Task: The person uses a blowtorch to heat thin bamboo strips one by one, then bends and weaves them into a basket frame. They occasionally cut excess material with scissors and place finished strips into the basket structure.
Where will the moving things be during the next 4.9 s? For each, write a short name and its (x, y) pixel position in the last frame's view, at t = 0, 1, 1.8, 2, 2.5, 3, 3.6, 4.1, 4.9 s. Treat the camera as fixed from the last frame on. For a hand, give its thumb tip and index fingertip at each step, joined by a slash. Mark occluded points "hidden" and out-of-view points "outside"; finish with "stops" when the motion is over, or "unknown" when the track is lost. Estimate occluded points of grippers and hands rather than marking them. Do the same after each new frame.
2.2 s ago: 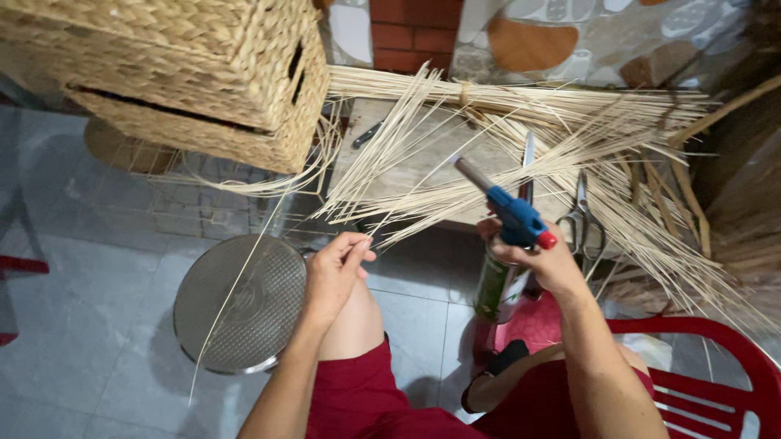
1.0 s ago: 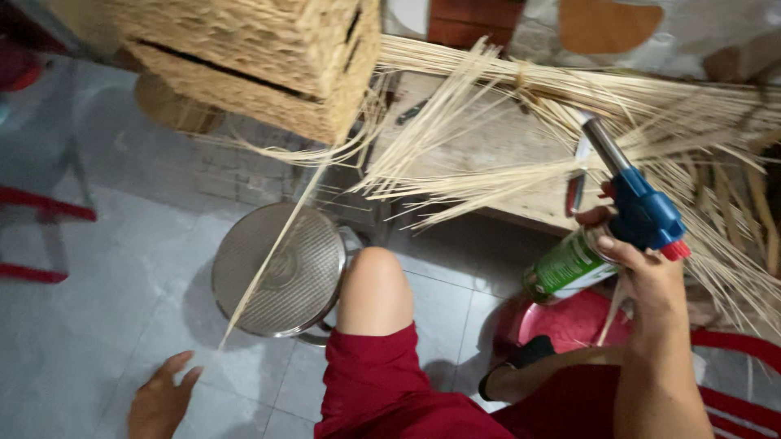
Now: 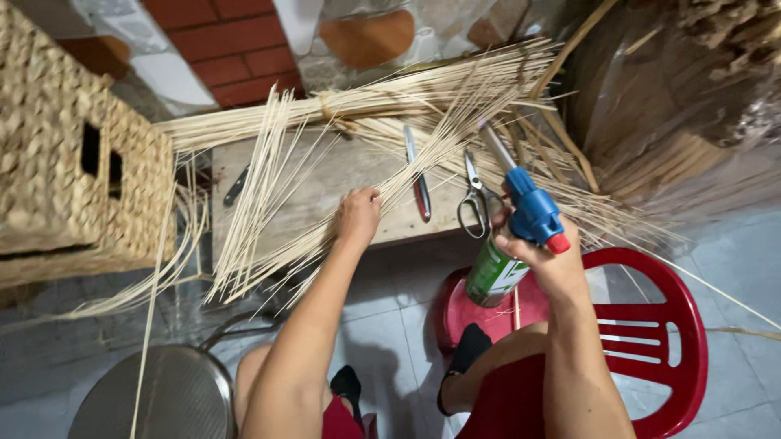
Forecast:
blue blowtorch with green gas can: (522, 228) (526, 229) (471, 253) (445, 280) (461, 242) (492, 219) (491, 230) (462, 253) (429, 286)
thin bamboo strip: hidden (348, 142) (326, 210) (312, 229) (318, 269) (324, 277) (323, 274) (311, 272) (309, 247)
left hand: (380, 200)/(376, 194) (360, 143)/(356, 142) (307, 243)/(307, 233) (292, 272)/(292, 258) (292, 311)/(291, 297) (296, 330)/(297, 315) (295, 324)/(294, 306) (292, 315)/(291, 299) (285, 288)/(286, 277)
right hand: (500, 244)/(507, 196) (501, 242)/(512, 195) (447, 280)/(446, 242) (427, 309)/(415, 262) (441, 266)/(442, 236) (471, 236)/(477, 197) (469, 247)/(470, 198) (444, 275)/(440, 247) (417, 318)/(401, 272)

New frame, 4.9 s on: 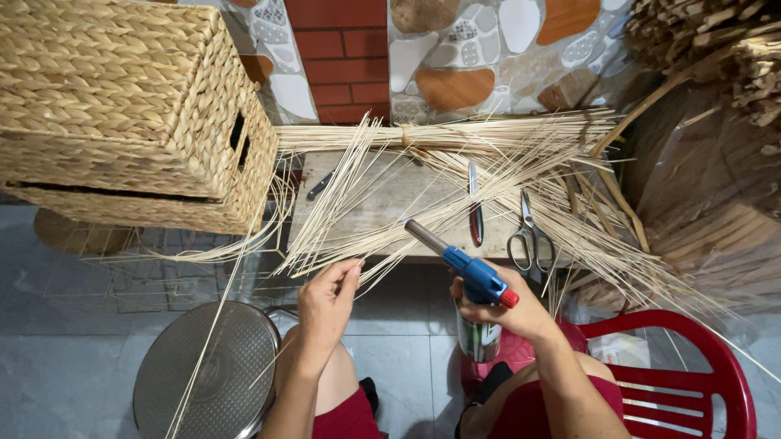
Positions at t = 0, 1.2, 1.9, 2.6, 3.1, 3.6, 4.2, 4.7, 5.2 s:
blue blowtorch with green gas can: (480, 290) (491, 268) (465, 305) (502, 270) (474, 275) (492, 257) (470, 292) (458, 302) (490, 271)
thin bamboo strip: (382, 238) (398, 256) (404, 208) (425, 209) (477, 201) (510, 195) (442, 171) (441, 165) (451, 162)
left hand: (356, 268)/(358, 260) (351, 309)/(351, 300) (346, 278)/(348, 271) (350, 288)/(350, 279) (387, 289)/(390, 279) (369, 309)/(369, 297) (352, 271)/(354, 263) (350, 266)/(352, 258) (348, 278)/(350, 267)
right hand: (465, 316)/(456, 275) (474, 288)/(470, 234) (455, 331)/(441, 298) (485, 288)/(484, 246) (459, 296)/(454, 243) (474, 274)/(473, 221) (457, 319)/(440, 268) (446, 330)/(429, 287) (474, 288)/(470, 238)

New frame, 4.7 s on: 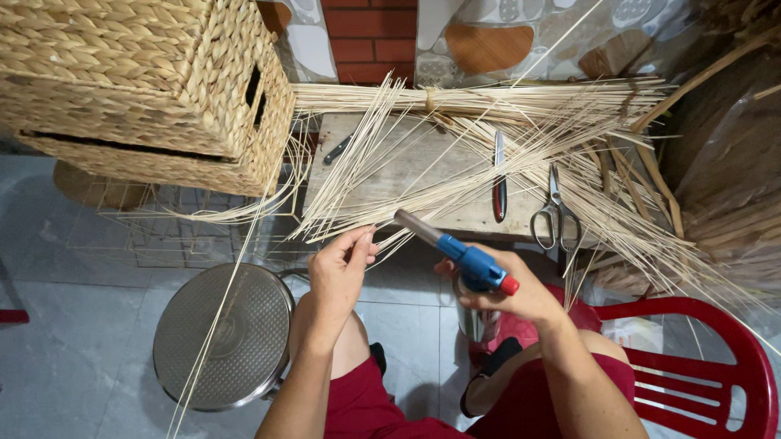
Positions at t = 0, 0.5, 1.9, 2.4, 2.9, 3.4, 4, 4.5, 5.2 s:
blue blowtorch with green gas can: (478, 278) (515, 248) (541, 227) (537, 229) (539, 234) (553, 229) (617, 246) (643, 259) (629, 253)
thin bamboo strip: (470, 132) (481, 129) (344, 165) (247, 253) (245, 258) (245, 258) hidden hidden hidden
left hand: (368, 235)/(370, 226) (365, 247)/(367, 235) (253, 292)/(255, 280) (177, 379)/(174, 374) (180, 405)/(155, 396) (264, 383)/(237, 338) (439, 303)/(431, 258) (497, 202)/(498, 187) (466, 179)/(461, 181)
right hand: (465, 306)/(448, 261) (497, 265)/(497, 212) (523, 246)/(529, 198) (517, 245)/(522, 195) (518, 247)/(524, 197) (530, 241)/(542, 191) (589, 256)/(610, 203) (610, 265)/(634, 217) (598, 262)/(615, 216)

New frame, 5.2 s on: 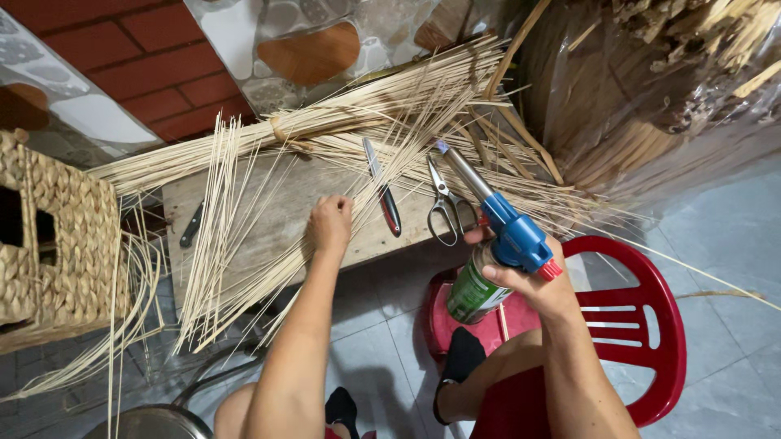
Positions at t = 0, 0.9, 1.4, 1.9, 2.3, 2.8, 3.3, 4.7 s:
blue blowtorch with green gas can: (508, 254) (475, 265) (432, 283) (469, 257) (497, 240) (515, 233) (510, 237) (444, 284)
thin bamboo strip: (350, 195) (306, 207) (289, 278) (309, 295) (322, 296) (329, 294) (328, 293) (295, 287)
left hand: (348, 200)/(345, 203) (278, 257)/(277, 248) (256, 339)/(255, 324) (265, 366)/(262, 348) (273, 376)/(271, 357) (279, 388)/(277, 367) (279, 383)/(277, 363) (253, 364)/(249, 347)
right hand: (484, 274)/(485, 217) (452, 290)/(447, 237) (415, 309)/(409, 273) (448, 275)/(447, 220) (480, 254)/(482, 198) (497, 246)/(500, 189) (491, 250)/(493, 192) (433, 312)/(414, 266)

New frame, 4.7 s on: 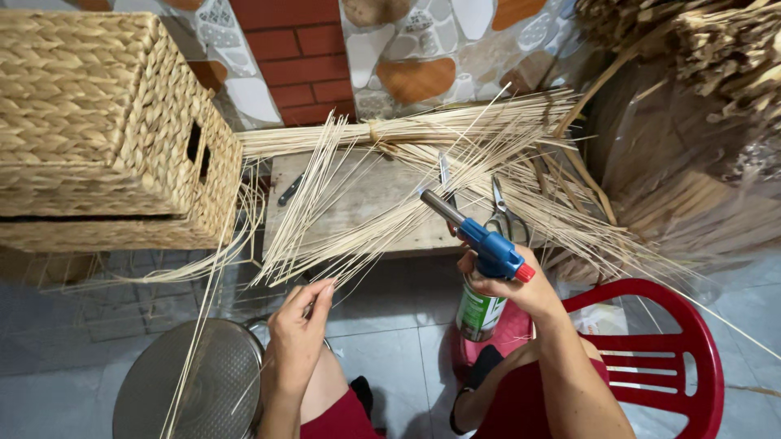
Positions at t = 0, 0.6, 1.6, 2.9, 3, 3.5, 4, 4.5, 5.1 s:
blue blowtorch with green gas can: (491, 266) (456, 290) (447, 274) (461, 274) (467, 270) (450, 293) (429, 280) (447, 272) (449, 286)
thin bamboo strip: (372, 240) (371, 222) (470, 199) (411, 168) (412, 167) (408, 164) (468, 168) (451, 176) (406, 160)
left hand: (330, 290)/(329, 278) (329, 271)/(328, 262) (398, 278)/(400, 268) (321, 294)/(321, 280) (321, 294)/(321, 280) (325, 291)/(327, 278) (374, 293)/(375, 283) (341, 298)/(344, 288) (324, 286)/(328, 276)
right hand: (477, 286)/(467, 248) (442, 314)/(427, 270) (433, 296)/(423, 244) (447, 298)/(435, 252) (450, 291)/(442, 243) (436, 319)/(418, 270) (415, 306)/(402, 253) (434, 298)/(422, 245) (436, 313)/(423, 271)

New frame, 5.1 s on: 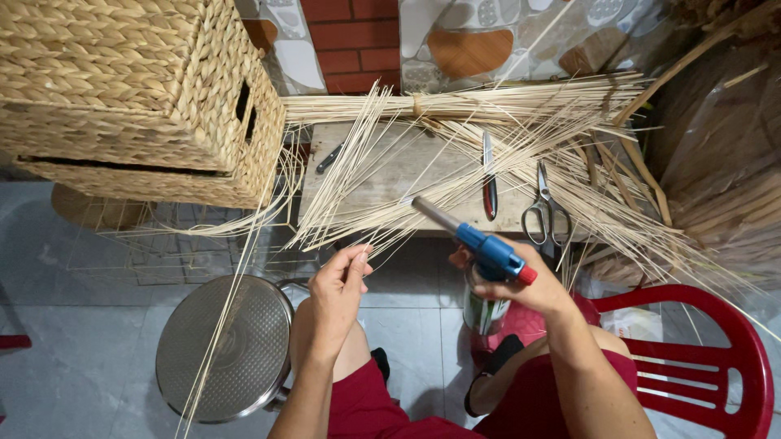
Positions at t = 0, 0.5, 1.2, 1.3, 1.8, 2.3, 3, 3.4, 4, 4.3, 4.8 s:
blue blowtorch with green gas can: (492, 268) (503, 258) (476, 284) (474, 285) (488, 262) (484, 258) (487, 263) (474, 285) (498, 243) (507, 229) (557, 206)
thin bamboo strip: (461, 132) (453, 130) (427, 123) (423, 125) (425, 124) (432, 123) (435, 124) (427, 122) (441, 127) (455, 139) (251, 264)
left hand: (364, 255)/(368, 245) (368, 253)/(372, 242) (368, 245)/(373, 239) (369, 245)/(373, 241) (371, 251)/(374, 245) (368, 259)/(371, 252) (367, 258)/(370, 252) (369, 249)/(370, 244) (362, 269)/(363, 264) (349, 284)/(349, 278) (190, 389)/(189, 384)
right hand: (476, 294)/(465, 250) (484, 284)/(475, 236) (467, 311)/(445, 269) (466, 312)/(443, 270) (472, 286)/(463, 243) (470, 282)/(461, 239) (473, 286)/(462, 241) (464, 311)/(443, 268) (479, 262)/(476, 215) (493, 241)/(497, 208) (539, 222)/(546, 188)

